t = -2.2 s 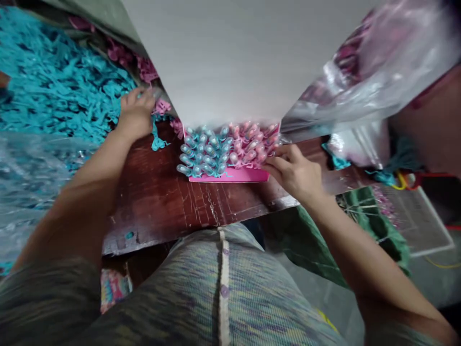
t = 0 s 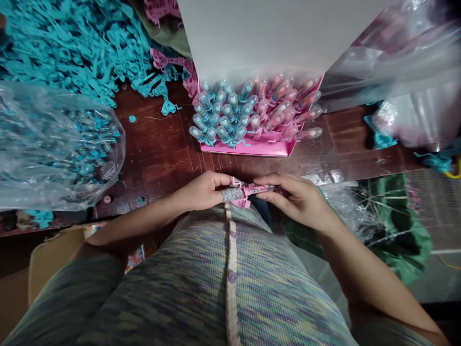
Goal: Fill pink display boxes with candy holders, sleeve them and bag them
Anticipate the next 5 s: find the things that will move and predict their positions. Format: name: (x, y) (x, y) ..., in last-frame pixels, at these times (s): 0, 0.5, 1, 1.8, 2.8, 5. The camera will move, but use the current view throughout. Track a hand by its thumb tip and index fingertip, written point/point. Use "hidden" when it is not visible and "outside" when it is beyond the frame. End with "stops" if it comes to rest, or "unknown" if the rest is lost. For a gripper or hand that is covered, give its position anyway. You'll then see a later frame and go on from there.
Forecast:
pink plastic candy holders: (242, 193) (249, 192) (258, 171) (242, 163) (245, 171) hidden
clear candy tubes with pink caps: (261, 189) (264, 192) (276, 180) (260, 168) (266, 173) hidden
left hand: (245, 199)/(249, 199) (255, 195)/(251, 198) (251, 174)/(255, 175) (251, 175)/(245, 172) (254, 187)/(248, 176) unknown
right hand: (258, 196)/(252, 184) (265, 199)/(257, 186) (270, 173)/(267, 181) (270, 178)/(268, 169) (285, 197)/(297, 137) outside

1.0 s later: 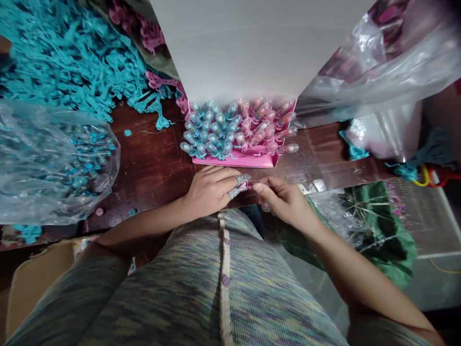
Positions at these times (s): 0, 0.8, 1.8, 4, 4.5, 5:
pink plastic candy holders: (243, 185) (228, 176) (230, 185) hidden hidden hidden
clear candy tubes with pink caps: (259, 192) (245, 182) (250, 186) hidden hidden hidden
pink plastic candy holders: hidden hidden hidden hidden (112, 100) (236, 183)
clear candy tube with pink cap: hidden hidden hidden hidden (396, 28) (279, 168)
left hand: (237, 187)/(242, 188) (237, 188)/(233, 185) (239, 200)/(234, 189) unknown
right hand: (253, 187)/(253, 193) (254, 191)/(251, 183) (265, 209)/(272, 156) (385, 30)/(388, 17) (392, 22)/(403, 38) (271, 180)/(260, 166)

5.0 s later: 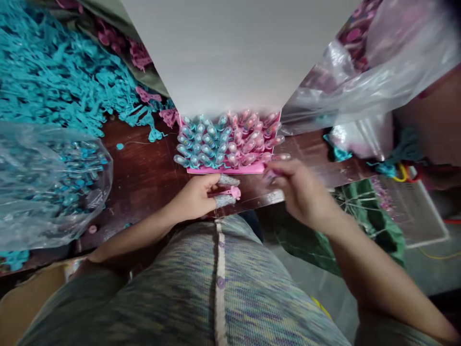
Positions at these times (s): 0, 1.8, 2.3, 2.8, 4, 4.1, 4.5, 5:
pink plastic candy holders: (230, 193) (237, 180) (243, 183) (226, 182) (261, 198) (263, 196) (296, 177) (267, 165)
clear candy tube with pink cap: (269, 177) (247, 173) (257, 173) (236, 167) (280, 191) (280, 189) (316, 173) (268, 165)
clear candy tube with pink cap: hidden hidden (326, 49) (361, 35) (280, 203) (282, 203) (312, 184) (273, 155)
left hand: (237, 199)/(238, 188) (229, 179)/(225, 189) (250, 193)/(240, 190) (239, 191)/(231, 187) (258, 202)/(247, 201) (260, 198)/(250, 199) (264, 187)/(260, 173) (243, 169)/(246, 170)
right hand: (263, 189)/(252, 175) (351, 79)/(340, 73) (315, 64)/(318, 67) (337, 47)/(342, 34) (281, 208)/(268, 189) (271, 216)/(272, 178) (288, 190)/(288, 177) (272, 174)/(267, 166)

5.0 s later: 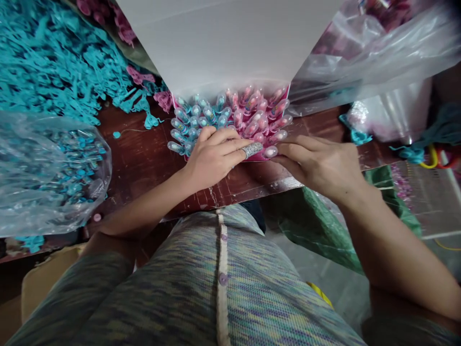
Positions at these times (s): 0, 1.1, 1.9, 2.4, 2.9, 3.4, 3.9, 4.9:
pink display box with printed lid: (230, 117) (227, 124) (225, 118) (237, 133) (229, 122) (229, 122) (231, 122) (238, 127)
left hand: (243, 155)/(248, 156) (153, 129)/(177, 100) (216, 119)/(222, 125) unknown
right hand: (276, 159)/(271, 152) (315, 124)/(289, 91) (261, 108)/(259, 109) (313, 100)/(300, 99) (297, 129)/(300, 126) (297, 140)/(304, 139) (288, 140)/(292, 139) (284, 160)/(284, 161)

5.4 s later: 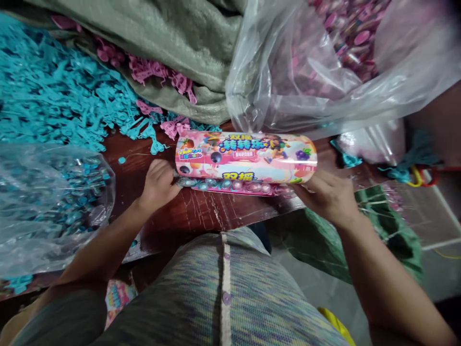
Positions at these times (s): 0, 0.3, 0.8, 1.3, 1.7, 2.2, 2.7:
pink display box with printed lid: (243, 162) (243, 164) (242, 165) (240, 164) (235, 167) (218, 168) (230, 173)
left hand: (187, 178)/(175, 180) (185, 181)/(183, 179) (189, 185)/(186, 188) unknown
right hand: (289, 184)/(293, 186) (287, 189)/(286, 190) (282, 190)/(279, 186) (313, 159)/(306, 144) (253, 155)/(253, 127) (398, 95)/(401, 97) outside

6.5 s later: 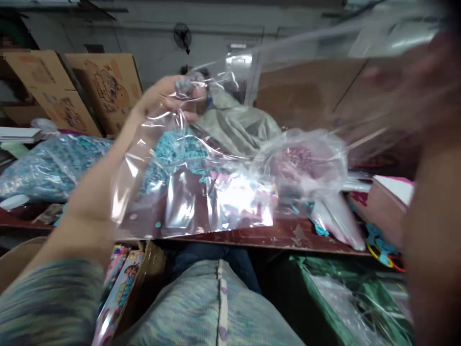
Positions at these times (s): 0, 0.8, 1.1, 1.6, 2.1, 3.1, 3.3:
pink display box with printed lid: (241, 195) (241, 195) (241, 195) (241, 195) (241, 195) (259, 212) (268, 212)
clear plastic packaging bag: (267, 135) (243, 244) (235, 264) (237, 268) (234, 277) (257, 265) (257, 265)
left hand: (216, 100)/(206, 110) (224, 214)/(223, 207) (201, 236)/(201, 233) (205, 236)/(199, 234) (194, 253)/(196, 251) (233, 236)/(236, 238) (233, 231)/(235, 237)

